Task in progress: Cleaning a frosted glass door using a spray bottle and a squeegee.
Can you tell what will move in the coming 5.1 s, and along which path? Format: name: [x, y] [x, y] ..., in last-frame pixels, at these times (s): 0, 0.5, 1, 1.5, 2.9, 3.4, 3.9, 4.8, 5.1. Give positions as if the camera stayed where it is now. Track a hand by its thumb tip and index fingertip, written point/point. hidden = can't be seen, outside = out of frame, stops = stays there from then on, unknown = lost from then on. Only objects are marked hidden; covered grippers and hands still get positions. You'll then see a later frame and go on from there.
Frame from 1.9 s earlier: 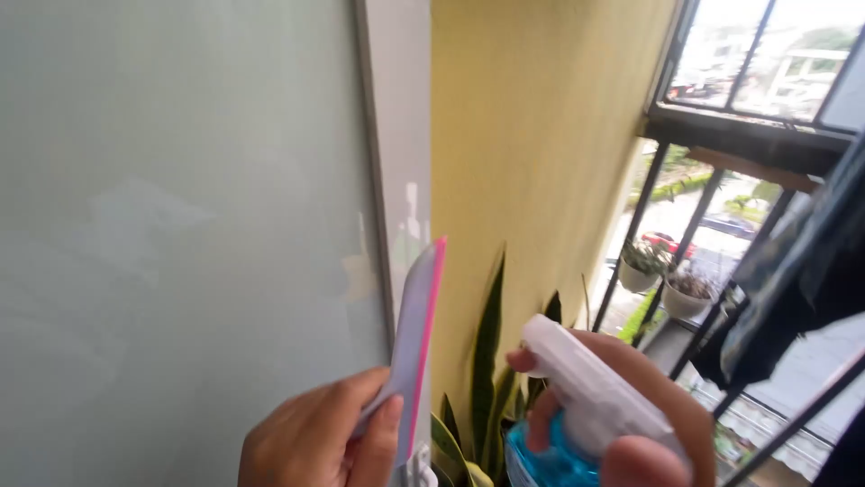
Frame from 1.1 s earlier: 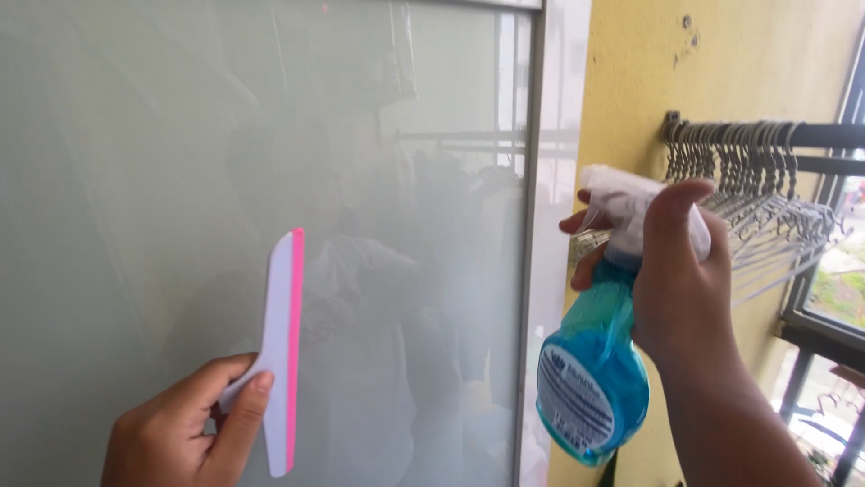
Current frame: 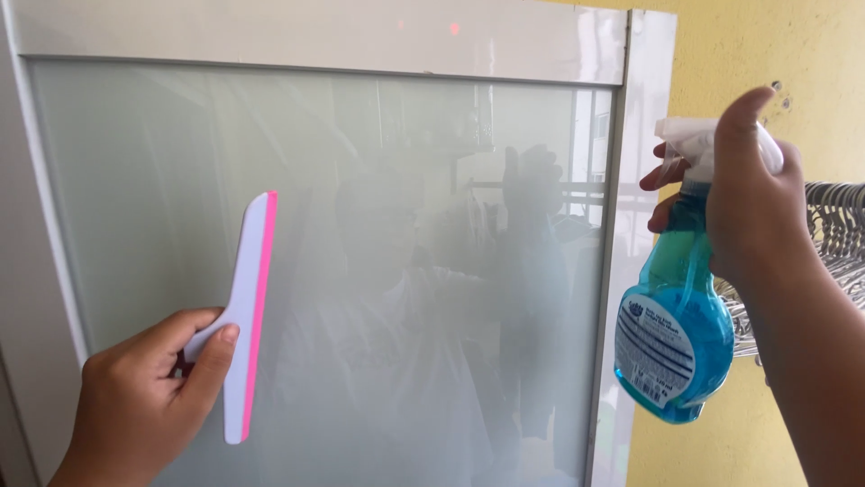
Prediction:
white squeegee with pink blade: [243, 319] [259, 292] [283, 275] [377, 263] [421, 252] [421, 256] [426, 273] outside outside
spray bottle of blue glass cleaner: [683, 281] [697, 295] [706, 300] [744, 324] [565, 271] [514, 253] [581, 483] outside outside
left hand: [220, 337]/[222, 342] [245, 304]/[243, 310] [269, 279]/[256, 277] [356, 267]/[357, 271] [405, 255]/[400, 274] [404, 260]/[402, 277] [407, 289]/[402, 303] outside outside
right hand: [762, 82]/[706, 143] [783, 92]/[741, 138] [792, 98]/[715, 157] [858, 117]/[816, 159] [594, 94]/[586, 129] [531, 84]/[538, 108] [609, 365]/[561, 355] outside outside

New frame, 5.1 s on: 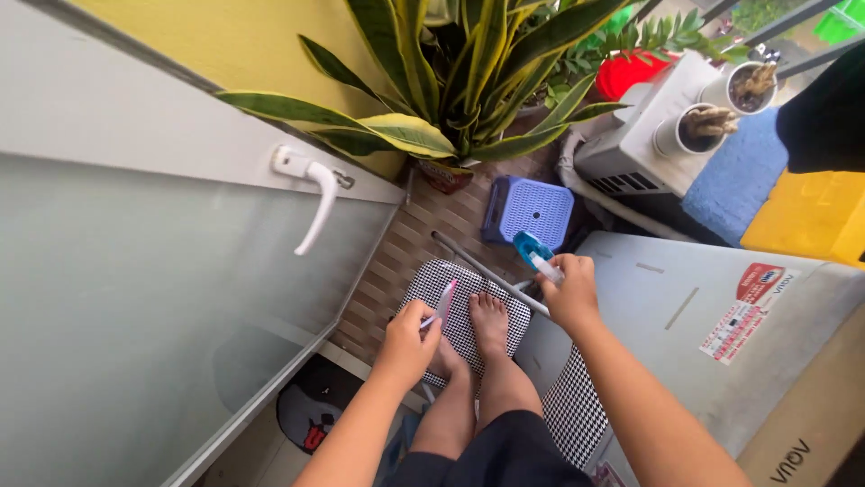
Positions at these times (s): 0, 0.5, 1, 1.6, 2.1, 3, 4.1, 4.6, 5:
white squeegee with pink blade: [438, 310] [446, 266] [440, 282] [424, 347] hidden hidden hidden hidden hidden
spray bottle of blue glass cleaner: [535, 254] [535, 226] [536, 222] [517, 262] hidden hidden hidden hidden hidden
left hand: [440, 322]/[436, 320] [448, 273]/[444, 269] [442, 287]/[437, 284] [423, 354]/[418, 356] unknown
right hand: [540, 277]/[552, 266] [542, 241]/[552, 234] [545, 234]/[557, 223] [468, 318]/[474, 321] unknown

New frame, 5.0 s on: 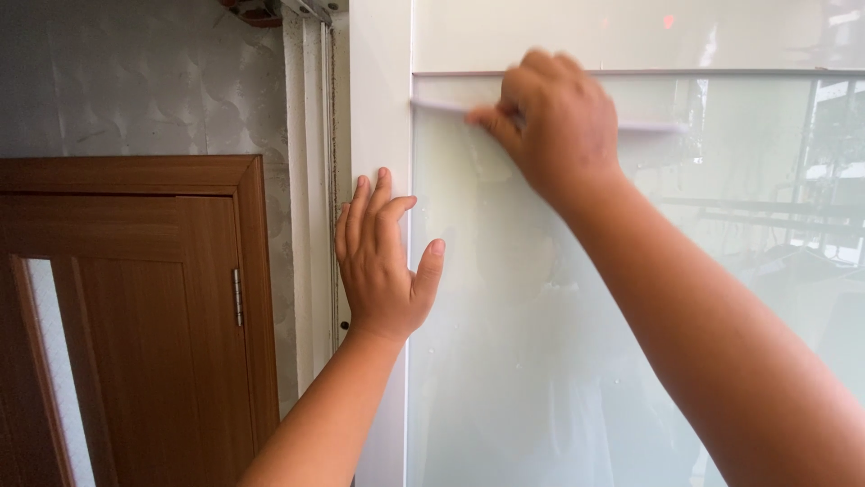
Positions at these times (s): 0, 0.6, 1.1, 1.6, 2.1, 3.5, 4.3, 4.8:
white squeegee with pink blade: [546, 119] [520, 146] [573, 210] [577, 242] [439, 204] [481, 213] [547, 194] [563, 106]
left hand: [434, 241]/[413, 202] [439, 246]/[404, 201] [425, 247]/[409, 210] [430, 246]/[415, 215] [437, 245]/[420, 216] [430, 249]/[416, 220] [422, 254]/[408, 223] [420, 253]/[409, 223]
right hand: [470, 113]/[520, 120] [507, 148]/[515, 144] [521, 225]/[591, 222] [591, 228]/[586, 252] [448, 199]/[468, 222] [481, 208]/[496, 215] [547, 193]/[553, 205] [568, 92]/[540, 104]

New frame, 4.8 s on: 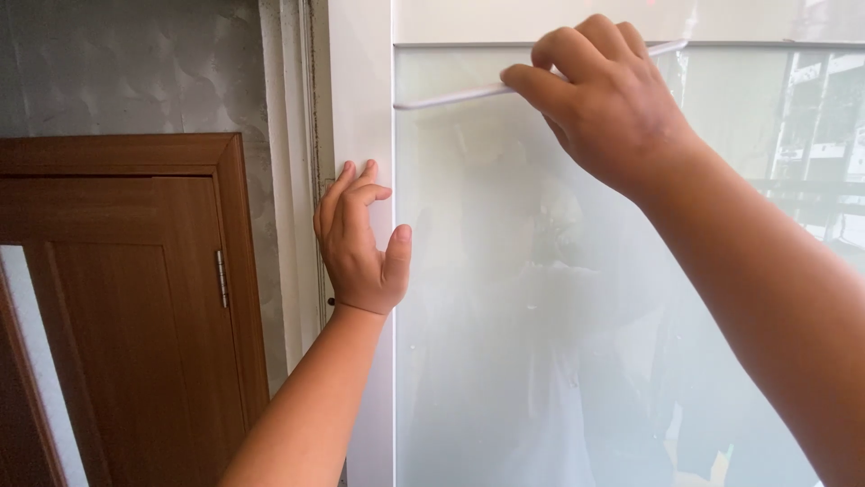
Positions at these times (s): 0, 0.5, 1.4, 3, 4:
white squeegee with pink blade: [541, 80] [537, 45] [559, 43] [647, 154] [743, 30]
left hand: [400, 228]/[389, 199] [397, 227]/[386, 192] [403, 222]/[348, 145] [413, 252]/[354, 173] [419, 253]/[374, 185]
right hand: [545, 65]/[518, 78] [547, 48]/[504, 46] [562, 46]/[516, 39] [672, 162]/[613, 150] [823, 80]/[753, 37]

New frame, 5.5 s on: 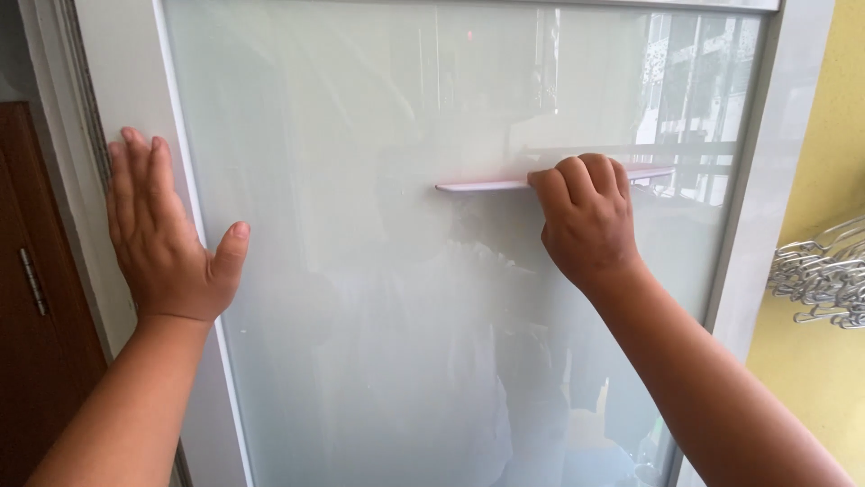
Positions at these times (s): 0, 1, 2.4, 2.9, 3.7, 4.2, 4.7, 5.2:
white squeegee with pink blade: [554, 181] [630, 66] [596, 182] [547, 26] [513, 130] [459, 9] outside [456, 4]
left hand: [239, 226]/[158, 149] [246, 218]/[174, 141] [257, 213]/[185, 141] [250, 208]/[184, 141] stops
right hand: [591, 188]/[550, 180] [653, 76]/[631, 75] [610, 167]/[597, 184] [581, 43]/[547, 36] [529, 133]/[506, 138] [498, 38]/[455, 22] [494, 29]/[457, 12] [494, 27]/[452, 13]

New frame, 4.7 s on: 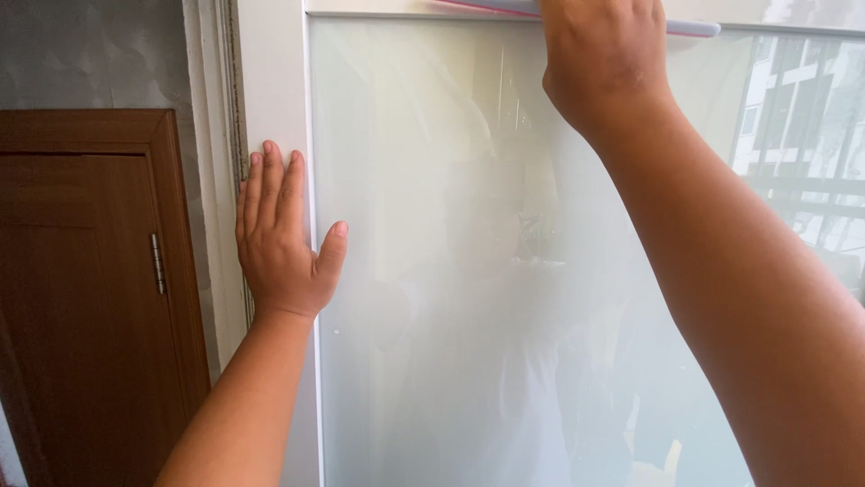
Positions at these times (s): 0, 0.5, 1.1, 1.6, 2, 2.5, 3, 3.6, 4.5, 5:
white squeegee with pink blade: [576, 15] [574, 26] [542, 125] [510, 45] [499, 50] [461, 177] [340, 143] [445, 162] [350, 202] [453, 219]
left hand: [340, 222]/[296, 157] [344, 222]/[299, 158] [342, 222]/[297, 157] [344, 222]/[302, 158] [336, 223]/[300, 159] [328, 243]/[273, 169] [329, 248]/[291, 176] [326, 244]/[295, 176] [327, 245]/[301, 175] [319, 242]/[295, 174]
right hand: [610, 51]/[574, 34] [612, 50]/[569, 35] [550, 134]/[528, 140] [539, 75]/[500, 68] [521, 82]/[481, 72] [444, 172]/[456, 198] [339, 167]/[342, 176] [433, 184]/[439, 193] [357, 228]/[350, 234] [439, 248]/[442, 257]

